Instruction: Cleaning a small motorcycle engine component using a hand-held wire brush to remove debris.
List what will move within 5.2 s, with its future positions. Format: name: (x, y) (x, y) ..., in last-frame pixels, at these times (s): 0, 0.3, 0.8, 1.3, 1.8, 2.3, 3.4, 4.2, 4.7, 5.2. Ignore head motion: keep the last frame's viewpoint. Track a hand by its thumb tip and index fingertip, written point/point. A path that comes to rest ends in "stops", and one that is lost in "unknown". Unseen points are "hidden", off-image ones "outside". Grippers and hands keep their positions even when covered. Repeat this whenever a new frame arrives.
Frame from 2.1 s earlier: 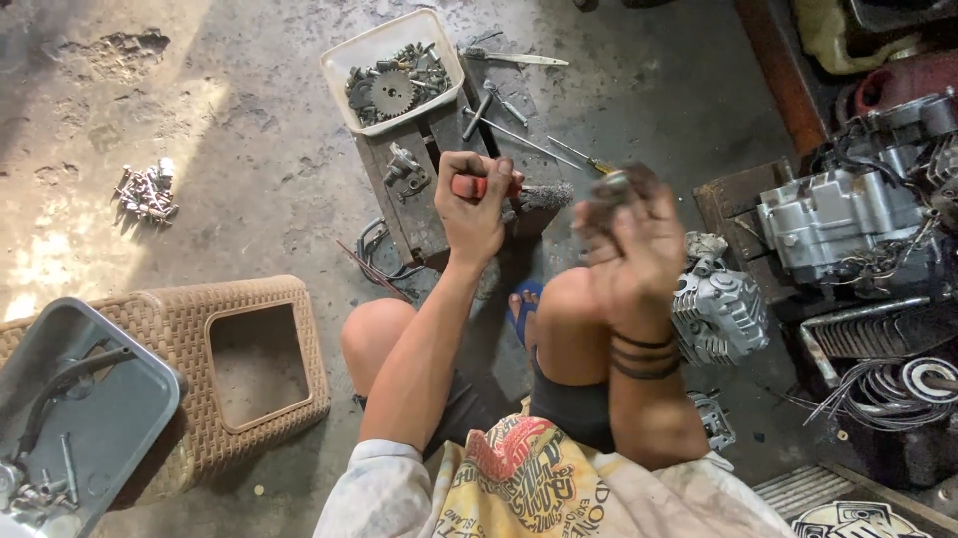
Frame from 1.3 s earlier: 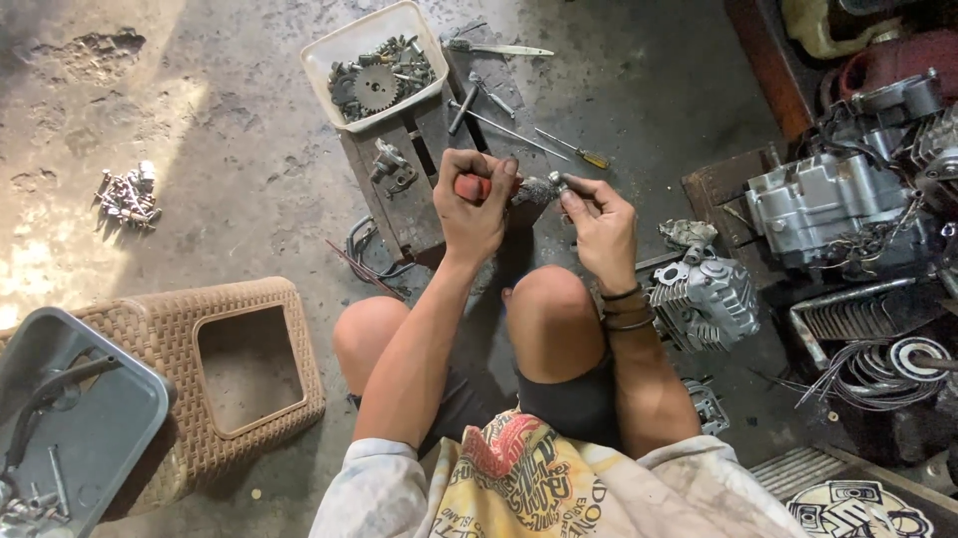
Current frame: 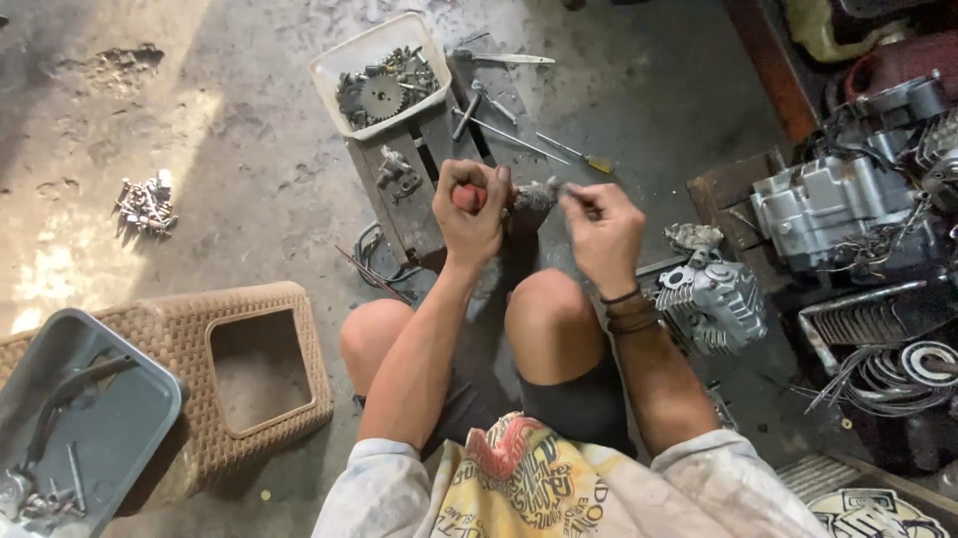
red-handled wire brush: (509, 197) (508, 200) (506, 202) (503, 200) (504, 200) (504, 199) (504, 192) (491, 185) (484, 181) (468, 171)
small metal rocker arm: (560, 190) (557, 196) (567, 190) (569, 184) (562, 193) (557, 192) (604, 173) (612, 183) (571, 180) (566, 190)
left hand: (504, 167)/(487, 186) (502, 171)/(488, 192) (499, 174)/(483, 197) (493, 170)/(479, 194) (492, 170)/(480, 192) (495, 170)/(483, 193) (489, 160)/(477, 182) (460, 150)/(449, 168) (433, 147)/(430, 164) (394, 147)/(400, 164)
right hand: (561, 199)/(566, 194) (556, 203)/(560, 200) (569, 197)/(571, 192) (570, 192)/(573, 187) (561, 200)/(563, 195) (552, 201)/(555, 195) (613, 183)/(614, 183) (635, 180)/(615, 161) (569, 197)/(605, 146) (557, 203)/(594, 169)

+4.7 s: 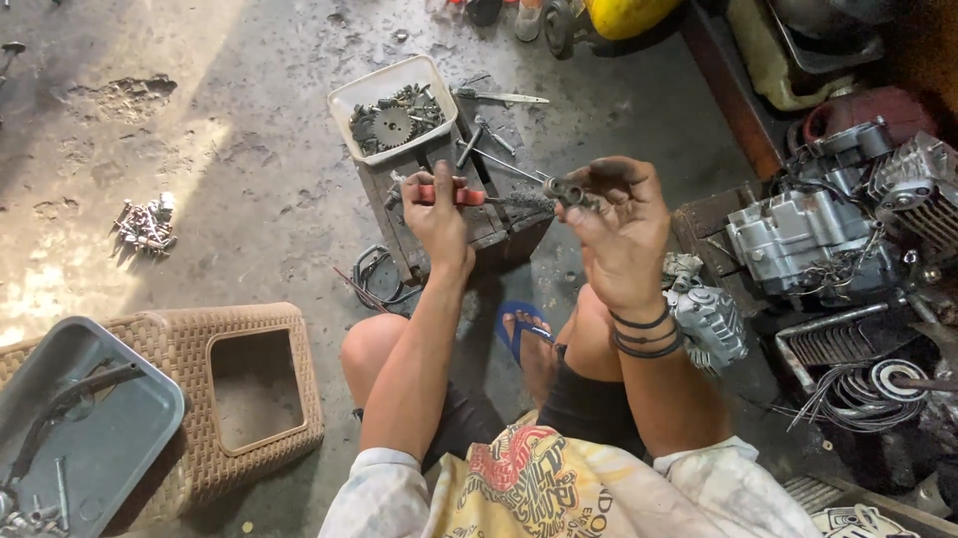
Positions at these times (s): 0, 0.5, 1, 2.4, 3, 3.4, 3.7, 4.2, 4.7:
red-handled wire brush: (484, 199) (467, 191) (464, 202) (444, 221) stops
small metal rocker arm: (570, 194) (566, 203) (564, 211) (508, 222) (504, 225) (515, 223) (514, 228) (508, 233) (509, 235)
left hand: (436, 167)/(432, 183) (398, 166)/(402, 183) (412, 175)/(389, 185) (510, 246)/(479, 213) (492, 239)/(483, 226) (506, 245)/(488, 215) (501, 241)/(491, 216) (498, 243)/(483, 220) (503, 248)/(482, 231)
right hand: (569, 209)/(601, 164) (558, 215)/(592, 184) (564, 223)/(592, 183) (531, 227)/(543, 186) (515, 239)/(519, 199) (531, 226)/(538, 202) (524, 229)/(534, 209) (518, 234)/(527, 215) (516, 241)/(525, 217)

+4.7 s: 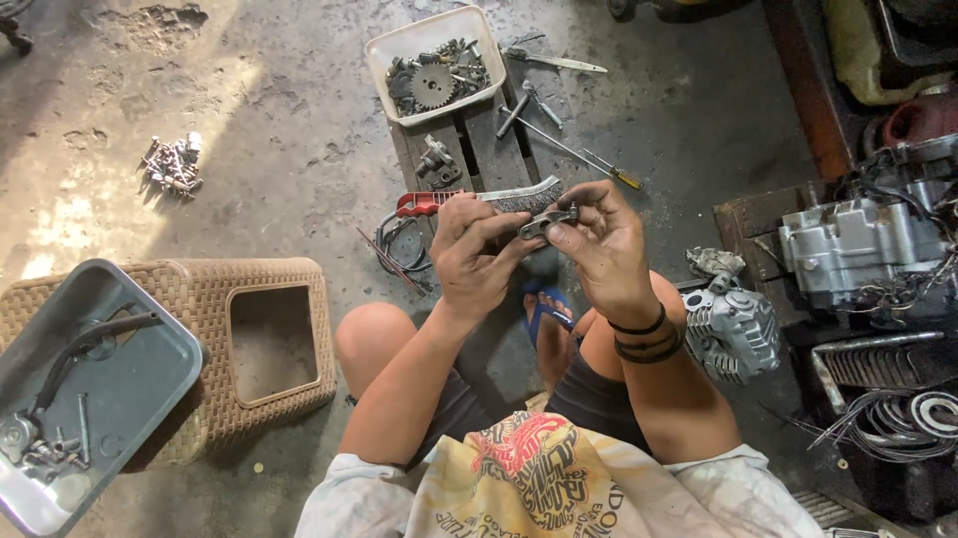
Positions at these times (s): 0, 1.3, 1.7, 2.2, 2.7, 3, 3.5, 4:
small metal rocker arm: (548, 220) (545, 222) (543, 227) (537, 236) (533, 235) (532, 234) (519, 237) (525, 243)
left hand: (541, 234)/(521, 213) (541, 236)/(519, 221) (549, 241)/(523, 225) (534, 229)/(521, 212) (529, 229)/(523, 211) (528, 225)/(522, 203) (554, 250)/(536, 219) (558, 252)/(542, 220)
right hand: (554, 227)/(566, 201) (554, 232)/(558, 199) (559, 233)/(558, 201) (545, 238)/(541, 223) (550, 228)/(545, 211) (560, 230)/(553, 214) (571, 226)/(565, 216) (558, 236)/(564, 218)

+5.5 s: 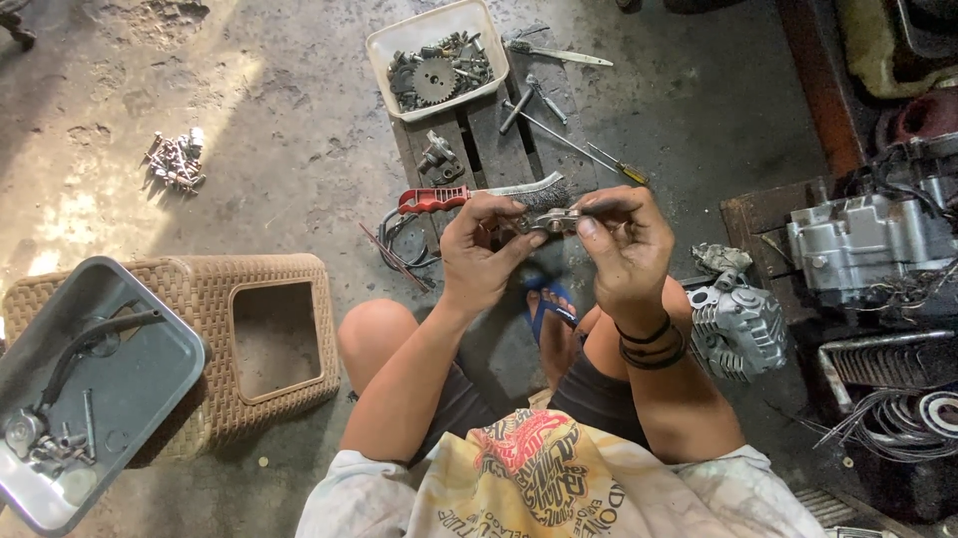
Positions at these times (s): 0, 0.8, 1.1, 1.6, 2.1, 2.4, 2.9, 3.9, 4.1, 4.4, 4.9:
small metal rocker arm: (552, 221) (553, 214) (551, 215) (546, 219) (584, 248) (596, 262) (612, 278) (617, 259) (636, 236) (642, 210) (599, 191)
left hand: (543, 230)/(522, 207) (535, 227)/(519, 219) (537, 229)/(520, 214) (537, 232)/(517, 216) (575, 259)/(559, 243) (583, 269)/(565, 252) (599, 304)/(588, 286) (593, 260)/(590, 238) (619, 258)/(612, 226) (618, 237)/(615, 219) (608, 233)/(584, 219)
right hand: (584, 218)/(592, 212) (581, 217)/(592, 206) (582, 213)/(592, 203) (576, 219)/(584, 207) (619, 252)/(621, 239) (620, 280)/(635, 256) (626, 279)/(642, 254) (615, 277)/(617, 242) (649, 249)/(658, 215) (656, 213)/(669, 188) (607, 188)/(607, 149)

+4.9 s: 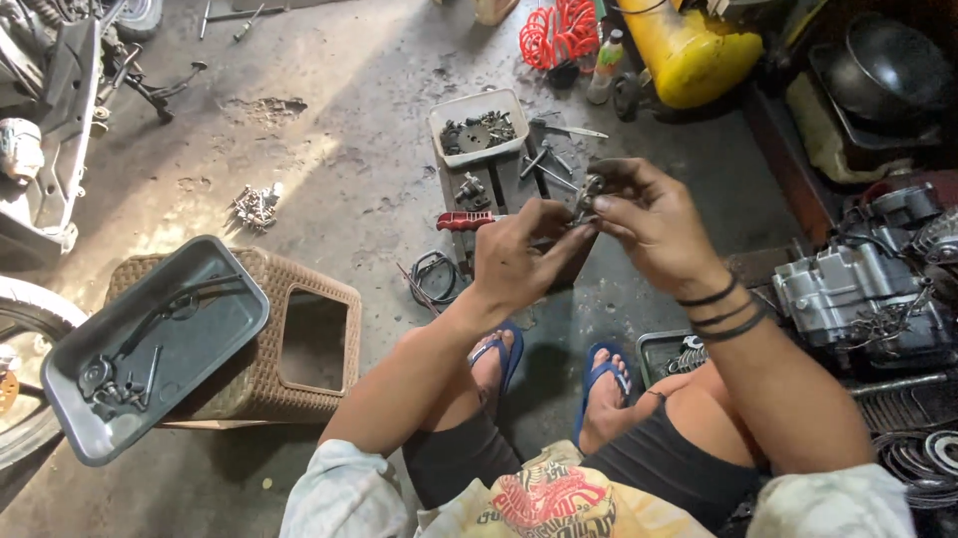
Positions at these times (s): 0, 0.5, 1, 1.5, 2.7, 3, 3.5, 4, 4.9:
small metal rocker arm: (587, 200) (574, 235) (577, 260) (575, 265) (584, 259) (584, 251) (581, 254) (594, 238) (622, 222)
left hand: (587, 229)/(568, 217) (551, 245)/(556, 233) (553, 269)/(558, 260) (549, 275)/(559, 268) (561, 273)/(558, 254) (563, 276)/(559, 262) (574, 293)/(557, 273) (559, 261)/(551, 258) (517, 266)/(515, 245)
right hand: (599, 203)/(601, 173) (589, 250)/(591, 224) (600, 262)/(586, 251) (599, 269)/(582, 262) (614, 253)/(605, 249) (606, 245)/(596, 238) (594, 251)/(584, 231) (601, 242)/(610, 202) (640, 220)/(638, 187)

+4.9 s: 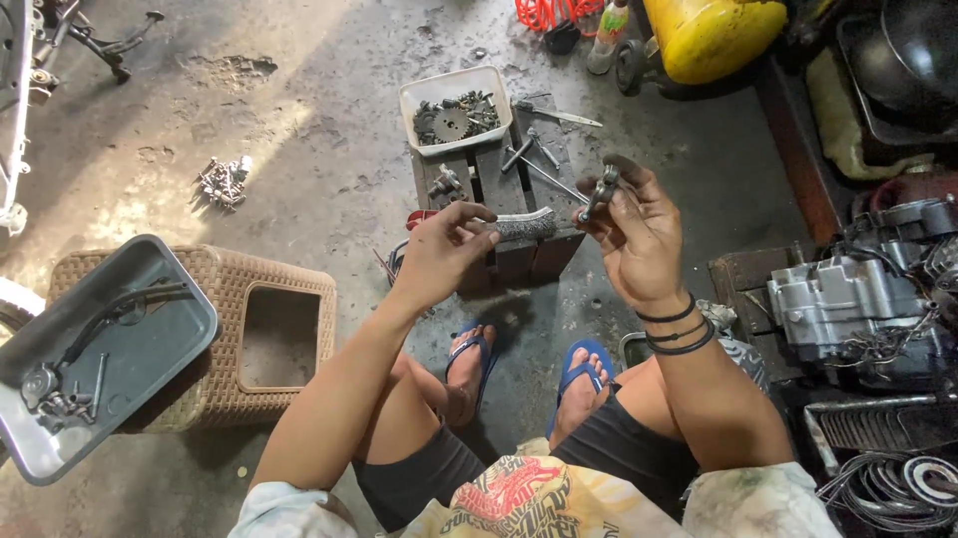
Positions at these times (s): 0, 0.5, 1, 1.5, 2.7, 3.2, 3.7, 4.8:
small metal rocker arm: (599, 196) (601, 192) (598, 194) (597, 196) (612, 209) (649, 224) (612, 207) (629, 191)
left hand: (494, 242)/(492, 221) (496, 246)/(493, 219) (497, 250)/(495, 225) (469, 222)/(459, 200) (445, 231)/(443, 210) (460, 235)/(452, 211) (479, 235)/(468, 226) (497, 236)/(485, 228)
right hand: (616, 193)/(614, 161) (620, 192)/(616, 164) (615, 193)/(611, 165) (613, 195)/(608, 169) (631, 211)/(626, 177) (667, 225)/(657, 193) (631, 206)/(621, 170) (639, 198)/(634, 158)

